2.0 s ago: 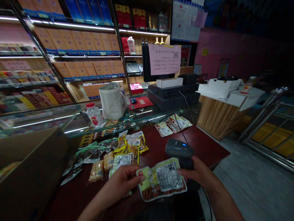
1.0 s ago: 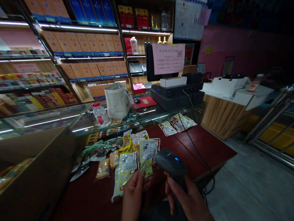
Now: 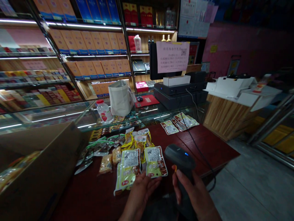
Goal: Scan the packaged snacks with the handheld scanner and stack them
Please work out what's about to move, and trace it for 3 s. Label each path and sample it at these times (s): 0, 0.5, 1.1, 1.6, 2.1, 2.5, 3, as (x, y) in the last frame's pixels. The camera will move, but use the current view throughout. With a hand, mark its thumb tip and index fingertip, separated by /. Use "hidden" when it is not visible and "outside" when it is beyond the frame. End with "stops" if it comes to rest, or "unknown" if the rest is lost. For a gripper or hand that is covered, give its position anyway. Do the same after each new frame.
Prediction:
black handheld barcode scanner: (181, 163) (198, 156) (209, 153) (206, 151) (204, 147) (190, 141) (190, 160)
green and brown snack packet: (155, 161) (163, 158) stops
green and brown snack packet: (170, 126) (170, 126) (169, 124) (176, 133) (178, 163) (176, 177) (162, 149)
left hand: (153, 173)/(153, 170) (158, 156)/(154, 167) (168, 129)/(162, 129) (176, 139)/(167, 142) (161, 154)/(159, 151) (167, 177)/(163, 183) (159, 162)/(157, 171)
right hand: (177, 170)/(173, 169) (195, 160)/(188, 164) (207, 156)/(198, 159) (195, 154)/(193, 156) (195, 157)/(193, 151) (188, 155)/(189, 150) (190, 168)/(183, 177)

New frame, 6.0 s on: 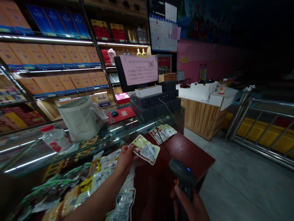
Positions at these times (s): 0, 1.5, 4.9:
black handheld barcode scanner: hidden (148, 211) (177, 177)
green and brown snack packet: (146, 149) (128, 187) (127, 187)
green and brown snack packet: (158, 135) (158, 135) (149, 188)
left hand: (134, 146)/(132, 146) (122, 214)/(129, 206) (137, 203)/(135, 208)

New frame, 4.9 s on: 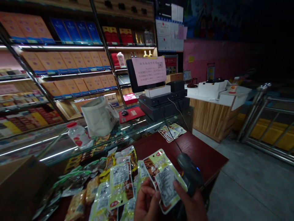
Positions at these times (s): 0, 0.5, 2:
black handheld barcode scanner: (190, 171) (169, 197) (173, 198)
green and brown snack packet: (164, 179) outside (145, 181)
left hand: (155, 190)/(151, 196) outside (140, 199)/(138, 202)
right hand: (175, 181)/(178, 178) outside/(163, 206) (171, 214)/outside

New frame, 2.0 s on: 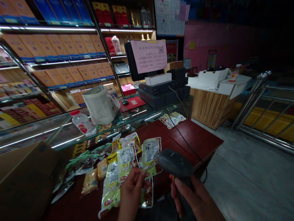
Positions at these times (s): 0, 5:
green and brown snack packet: (151, 156) (160, 152)
green and brown snack packet: (168, 121) (144, 160)

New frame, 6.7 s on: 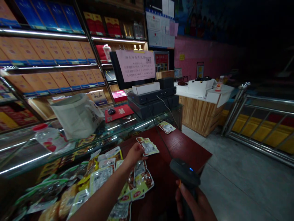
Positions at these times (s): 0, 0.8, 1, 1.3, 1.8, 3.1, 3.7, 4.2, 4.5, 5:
black handheld barcode scanner: (185, 175) (173, 183) (168, 188) (168, 172) (160, 203) (169, 187) hidden hidden hidden (167, 172)
green and brown snack packet: (147, 146) (143, 212) outside outside (126, 182) (112, 175) stops
green and brown snack packet: (167, 127) (167, 127) (167, 127) (167, 127) (167, 127) (167, 127) (167, 127) (158, 135) (151, 141) (135, 220)
left hand: (148, 148)/(142, 150) (124, 190)/(125, 175) (126, 211)/(130, 203) outside (117, 210)/(119, 208) (95, 191)/(88, 187) (159, 133)/(159, 131) unknown
right hand: (180, 182)/(175, 189) (162, 209)/(164, 191) outside/(162, 197) (163, 192)/(167, 184) outside (165, 199)/(161, 211) unknown

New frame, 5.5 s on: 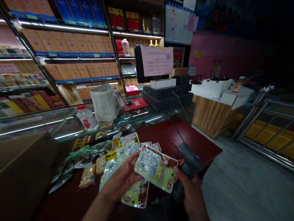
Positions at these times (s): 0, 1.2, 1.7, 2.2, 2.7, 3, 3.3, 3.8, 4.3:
black handheld barcode scanner: (189, 161) (174, 165) (164, 172) (178, 161) (205, 137) (223, 127) (213, 133) (187, 136) (183, 139)
green and brown snack packet: (156, 168) (146, 160) (143, 158) (143, 155) (154, 140) (168, 131) (170, 129) (169, 127) (166, 129)
left hand: (133, 163)/(143, 154) (137, 175)/(135, 177) (134, 172)/(134, 172) (136, 168)/(133, 170) (150, 145)/(147, 149) (163, 134)/(162, 134) (167, 134)/(165, 133) (167, 134)/(163, 137) (162, 137)/(159, 141)
right hand: (175, 167)/(178, 163) (167, 175)/(165, 185) (161, 182)/(158, 192) (173, 170)/(175, 171) (202, 141)/(202, 141) (218, 126)/(218, 127) (208, 135)/(207, 138) (181, 140)/(181, 149) (178, 142)/(179, 151)

